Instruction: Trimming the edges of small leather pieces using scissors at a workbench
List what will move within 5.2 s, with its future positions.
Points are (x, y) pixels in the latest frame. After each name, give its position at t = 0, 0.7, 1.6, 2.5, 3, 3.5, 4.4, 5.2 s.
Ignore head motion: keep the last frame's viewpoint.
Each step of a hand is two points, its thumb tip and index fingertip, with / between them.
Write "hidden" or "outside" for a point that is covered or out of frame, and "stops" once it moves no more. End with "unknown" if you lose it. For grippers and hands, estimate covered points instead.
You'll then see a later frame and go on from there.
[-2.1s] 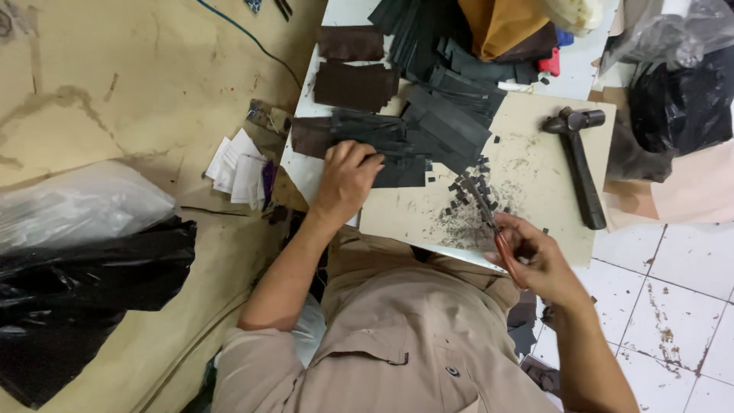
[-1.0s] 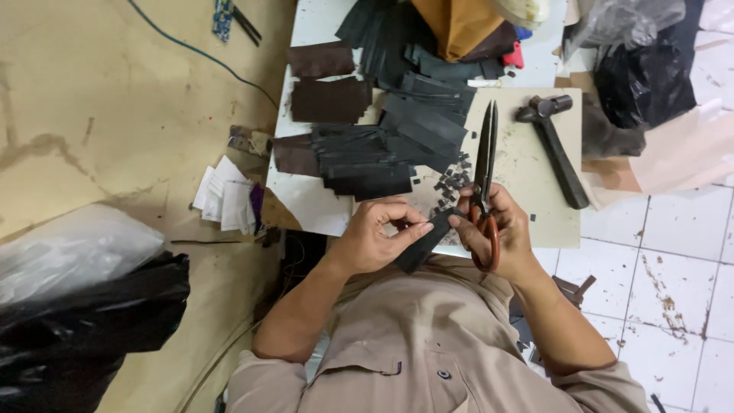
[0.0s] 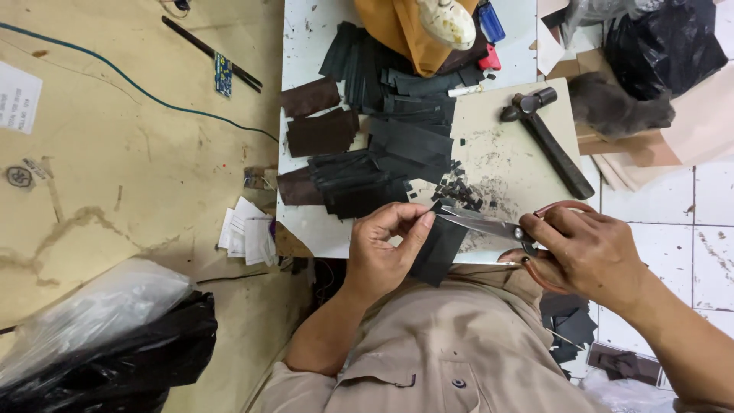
orange-handled scissors: (514, 233) (509, 229) (515, 220) (479, 247) (493, 262) (517, 243) (497, 198) (479, 225)
black leather piece: (438, 244) (441, 248) (440, 250) (446, 252) (465, 249) (470, 243) (410, 137) (410, 149)
left hand: (430, 219)/(432, 218) (428, 222)/(425, 222) (429, 221)/(421, 235) (441, 228)/(439, 186) (461, 227)/(468, 200) (469, 224)/(474, 205) (404, 115)/(400, 116) (376, 197)/(370, 192)
right hand: (512, 255)/(521, 223) (510, 251)/(515, 213) (511, 251)/(521, 219) (467, 267)/(474, 268) (477, 269)/(486, 270) (504, 249)/(491, 254) (477, 209)/(478, 213) (464, 236)/(471, 238)

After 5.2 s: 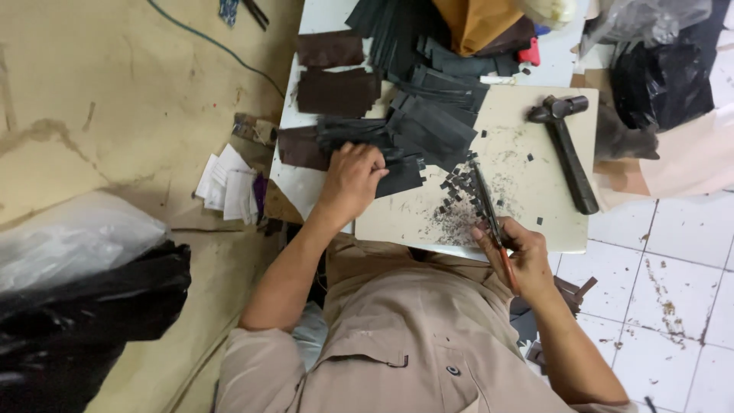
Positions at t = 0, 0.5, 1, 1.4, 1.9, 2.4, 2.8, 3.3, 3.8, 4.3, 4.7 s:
orange-handled scissors: (491, 224) (516, 233) (522, 229) (525, 228) (521, 231) (483, 212) (503, 227) (486, 248) (496, 246) (514, 242) (493, 237)
black leather piece: (390, 172) (447, 230) (457, 228) (461, 231) (461, 233) (461, 221) (460, 247) (469, 238) (462, 217) (439, 117) (439, 117)
left hand: (385, 175)/(379, 168) (440, 214)/(442, 195) (451, 201)/(451, 200) (457, 205)/(457, 205) (462, 210)/(457, 217) (461, 219)/(454, 189) (458, 210)/(467, 173) (464, 210)/(477, 186) (459, 192)/(470, 177) (392, 106)/(382, 93) (398, 172)/(393, 163)
right hand: (473, 232)/(480, 235) (519, 243)/(524, 219) (529, 244)/(532, 213) (537, 235)/(538, 215) (536, 250)/(535, 226) (460, 211)/(472, 203) (479, 233)/(479, 238) (467, 258)/(477, 258) (480, 249)/(478, 253) (493, 244)/(492, 255) (472, 239)/(476, 250)

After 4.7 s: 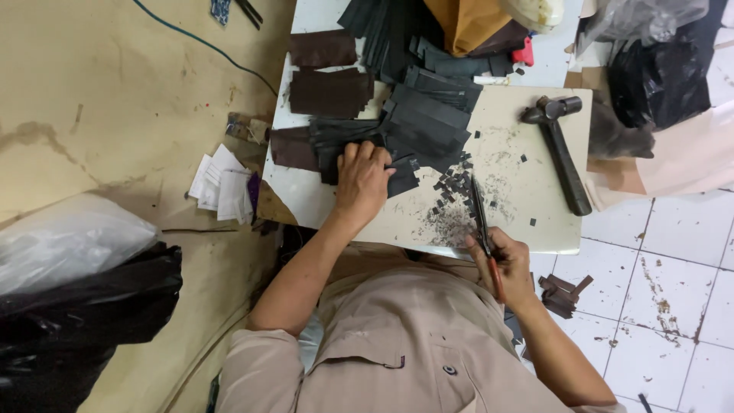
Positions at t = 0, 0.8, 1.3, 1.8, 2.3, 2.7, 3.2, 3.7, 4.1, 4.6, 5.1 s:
orange-handled scissors: (485, 239) (514, 227) (512, 230) (510, 223) (507, 220) (487, 259) (486, 260) (524, 249) (514, 249) (484, 241) (499, 231)
black leather piece: (392, 179) (451, 230) (458, 235) (463, 232) (468, 249) (468, 252) (465, 251) (443, 165) (428, 122) stops
black leather piece: hidden hidden hidden hidden hidden hidden hidden hidden hidden (367, 167) (427, 226)
left hand: (392, 172)/(386, 164) (439, 204)/(439, 196) (447, 210)/(446, 208) (451, 208)/(448, 206) (459, 219)/(464, 204) (458, 217)/(469, 190) (456, 219)/(469, 199) (425, 140)/(424, 130) (375, 110)/(364, 93) (370, 164)/(367, 158) (427, 205)/(428, 190)
right hand: (465, 241)/(469, 252) (521, 243)/(527, 215) (526, 245)/(525, 216) (485, 235)/(501, 218) (476, 213)/(492, 215) (470, 275)/(479, 272) (471, 269)/(479, 268) (497, 252)/(494, 264) (496, 253)/(495, 263) (464, 249)/(467, 255) (504, 248)/(507, 225)

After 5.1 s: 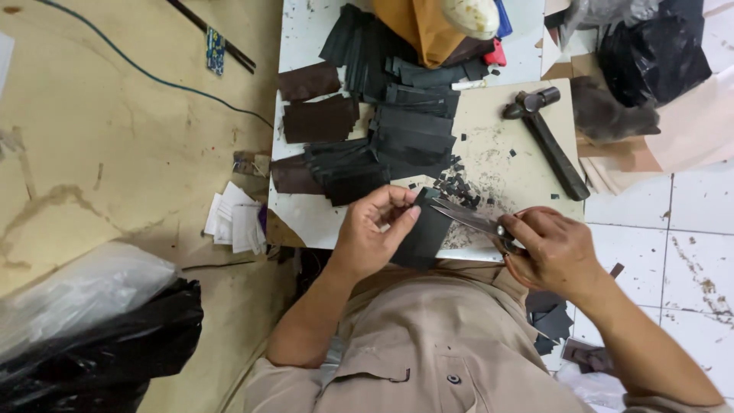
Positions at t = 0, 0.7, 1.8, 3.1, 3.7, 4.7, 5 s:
orange-handled scissors: (495, 228) (508, 225) (476, 217) (486, 246) (509, 240) (479, 229) (489, 221)
black leather piece: (422, 232) (442, 234) (453, 241) (452, 236) (412, 138) stops
black leather piece: hidden hidden hidden hidden hidden (388, 215) (415, 231)
left hand: (418, 212)/(417, 198) (437, 212)/(437, 212) (449, 222)/(453, 204) (443, 205)/(451, 187) (366, 141)/(352, 133) (391, 190)/(389, 186) (407, 205)/(408, 199)
right hand: (502, 244)/(502, 221) (524, 239)/(515, 210) (456, 212)/(461, 208) (476, 262)/(480, 260) (491, 246)/(493, 259) (475, 244)/(480, 231) (496, 233)/(491, 212)

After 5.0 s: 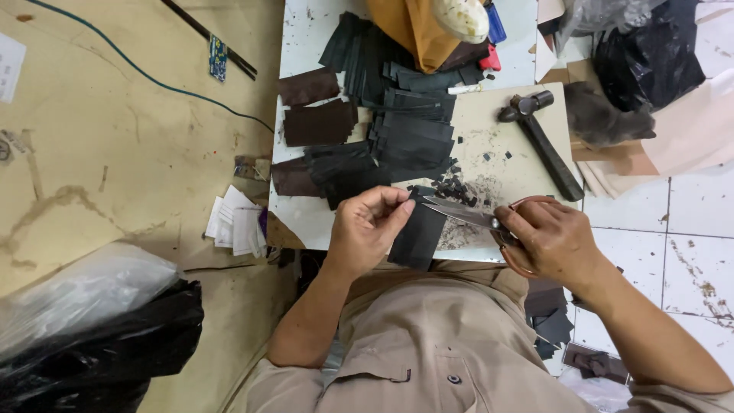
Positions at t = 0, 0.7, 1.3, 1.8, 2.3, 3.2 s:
orange-handled scissors: (491, 221) (501, 218) (499, 208) (463, 218) (472, 256) (476, 259)
black leather piece: (419, 231) (429, 234) (441, 231) (445, 240) (441, 243) (443, 237)
left hand: (410, 205)/(411, 199) (425, 210)/(426, 209) (428, 207)/(428, 209) (437, 218)/(439, 206) (429, 213)/(435, 196) (434, 212)/(445, 201)
right hand: (498, 233)/(493, 212) (512, 223)/(505, 205) (477, 217)/(482, 205) (456, 213)/(455, 201) (453, 269)/(461, 267) (466, 260)/(460, 257)

